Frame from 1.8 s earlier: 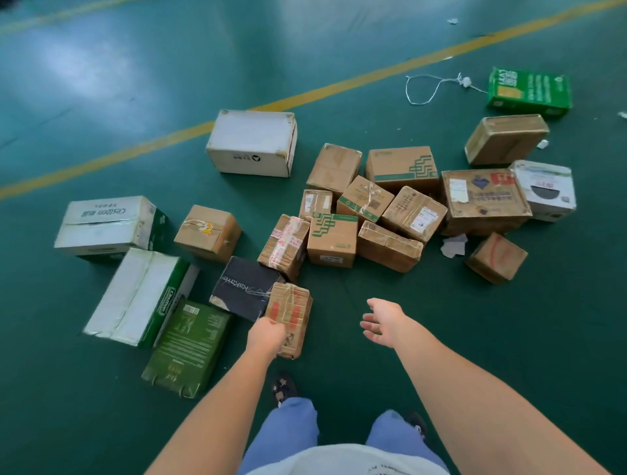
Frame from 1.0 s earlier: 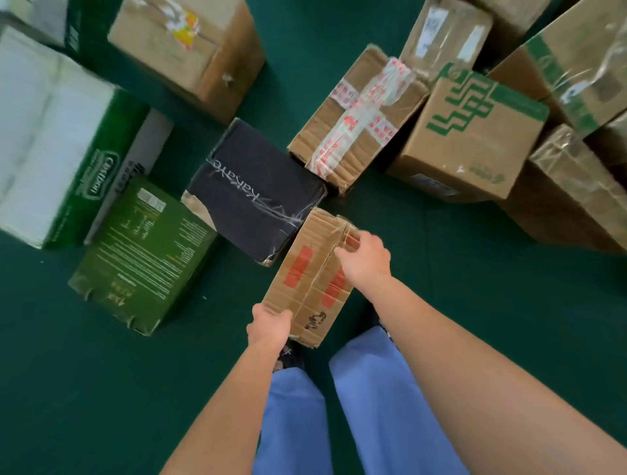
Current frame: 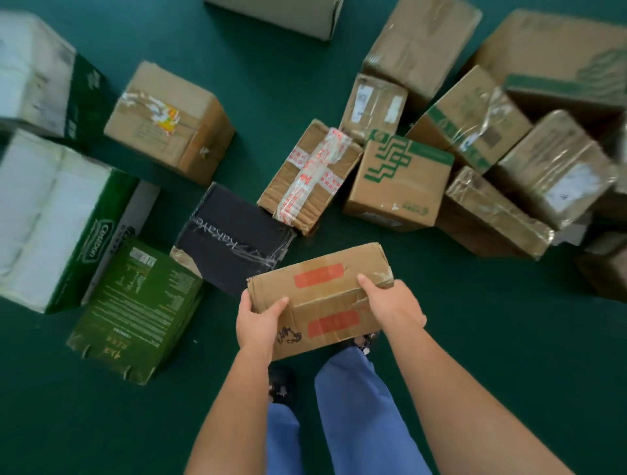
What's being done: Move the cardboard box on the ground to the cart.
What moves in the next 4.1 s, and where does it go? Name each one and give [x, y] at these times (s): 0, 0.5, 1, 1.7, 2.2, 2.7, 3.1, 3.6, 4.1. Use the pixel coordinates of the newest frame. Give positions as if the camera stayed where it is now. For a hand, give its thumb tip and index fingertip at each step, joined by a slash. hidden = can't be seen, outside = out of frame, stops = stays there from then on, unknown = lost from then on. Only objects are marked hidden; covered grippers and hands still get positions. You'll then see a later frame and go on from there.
brown fresh fruit box with red marks: [321, 299] [393, 387] outside outside outside outside outside outside outside
left hand: [282, 298]/[256, 290] [365, 428]/[282, 320] unknown
right hand: [365, 271]/[384, 290] [541, 450]/[552, 455] unknown

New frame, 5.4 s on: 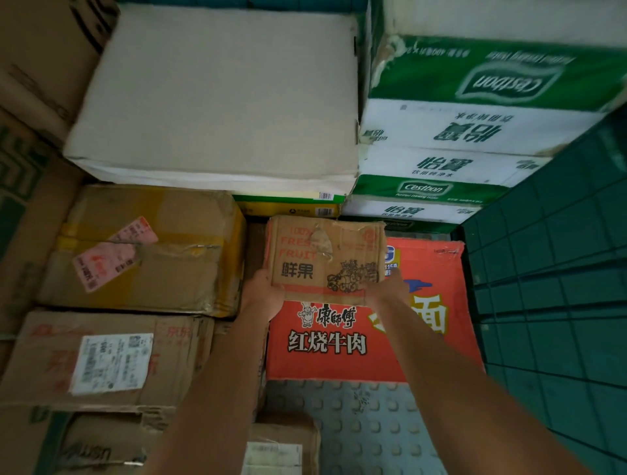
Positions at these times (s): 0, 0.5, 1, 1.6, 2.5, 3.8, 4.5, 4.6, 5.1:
left hand: [277, 287]/[272, 276] [208, 399]/[217, 389] unknown
right hand: [365, 281]/[389, 274] [361, 335]/[359, 359] outside unknown

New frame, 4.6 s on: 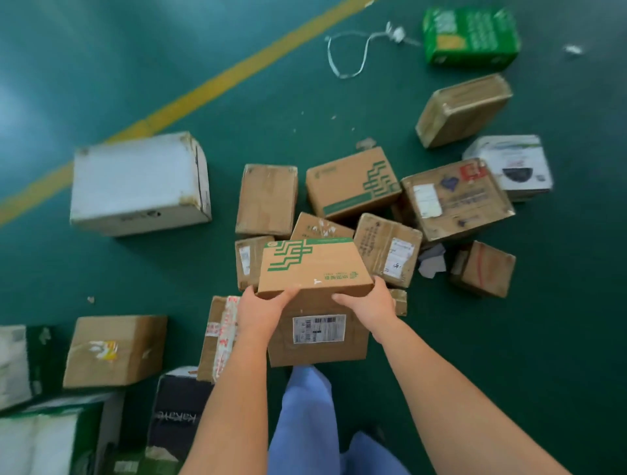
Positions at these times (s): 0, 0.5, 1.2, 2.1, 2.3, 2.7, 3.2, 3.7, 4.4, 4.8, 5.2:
brown box with green pattern and shipping label: [315, 299] [527, 373] outside hidden hidden outside outside outside hidden hidden outside
left hand: [297, 287]/[269, 286] [556, 355]/[488, 301] outside unknown
right hand: [328, 293]/[363, 277] outside unknown

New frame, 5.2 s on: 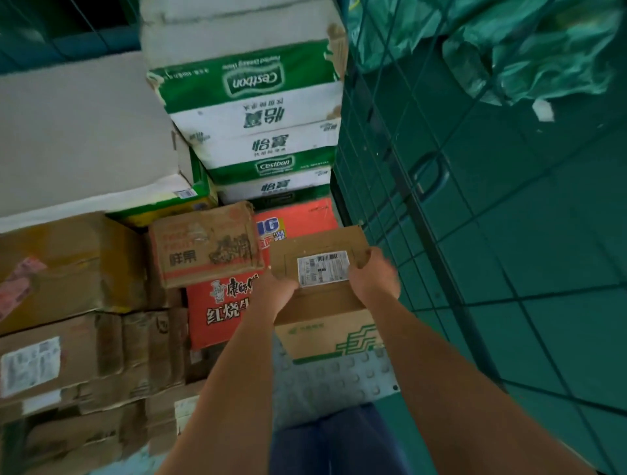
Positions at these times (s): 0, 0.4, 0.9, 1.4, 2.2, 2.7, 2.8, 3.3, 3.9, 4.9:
brown box with green pattern and shipping label: [324, 291] [315, 205] [321, 188] [324, 202] stops
left hand: [293, 287]/[291, 283] [289, 226]/[277, 201] [298, 213]/[285, 189] [279, 209]/[283, 202] outside outside outside outside unknown
right hand: [354, 264]/[369, 252] [330, 201]/[345, 190] [326, 197]/[338, 176] [346, 210]/[350, 196] outside outside outside outside unknown

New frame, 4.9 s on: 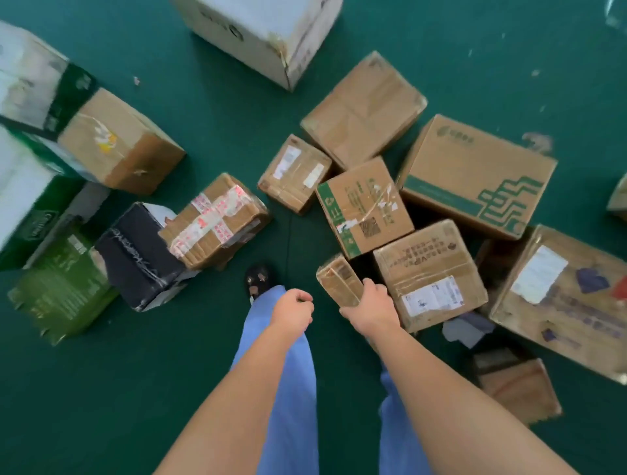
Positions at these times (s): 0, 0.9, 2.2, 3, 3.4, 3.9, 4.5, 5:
flat taped brown box with red print: [343, 284] [320, 267] [319, 243] [293, 233] outside outside outside outside
small brown SF box with two white labels: [295, 173] [295, 173] [281, 163] [190, 208] outside outside outside outside
left hand: [306, 308]/[313, 301] [275, 251]/[281, 249] [279, 173]/[254, 164] [210, 227]/[122, 210] outside unknown
right hand: [340, 308]/[365, 282] [299, 260]/[331, 251] [297, 231]/[335, 229] [252, 209]/[323, 183] outside/[97, 463] unknown

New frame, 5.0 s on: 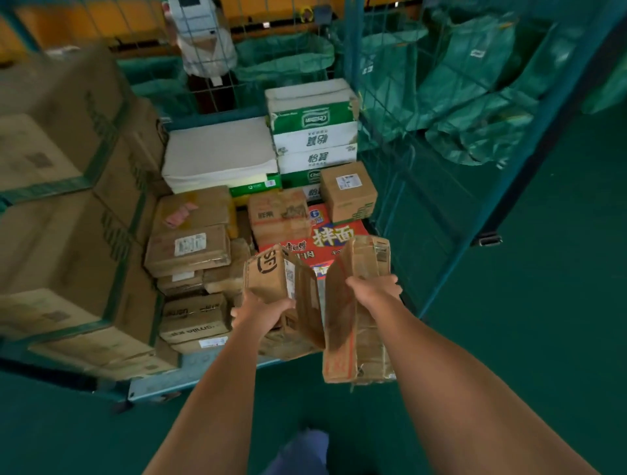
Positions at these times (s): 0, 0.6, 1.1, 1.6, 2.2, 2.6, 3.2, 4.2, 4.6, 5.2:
flat taped brown box with red print: [358, 309] [318, 271] [318, 270] [300, 266] [303, 264] [310, 253] [310, 253] [310, 253] [310, 253] hidden
small brown SF box with two white labels: [284, 299] [251, 252] [249, 230] [243, 216] [250, 222] [272, 231] [265, 241] [262, 236] [262, 236] hidden
left hand: [292, 298]/[248, 288] [250, 238]/[232, 256] [248, 220]/[228, 231] [244, 217]/[222, 216] [251, 224]/[231, 223] [262, 224]/[255, 232] [247, 244]/[242, 244] [264, 206]/[270, 206] [312, 252]/[311, 253] outside
right hand: [349, 273]/[391, 274] [305, 220]/[333, 222] [315, 233]/[323, 258] [291, 251]/[291, 258] [287, 250]/[287, 256] [287, 228]/[290, 234] [278, 242]/[282, 241] [305, 200]/[303, 202] [352, 278]/[348, 275] outside

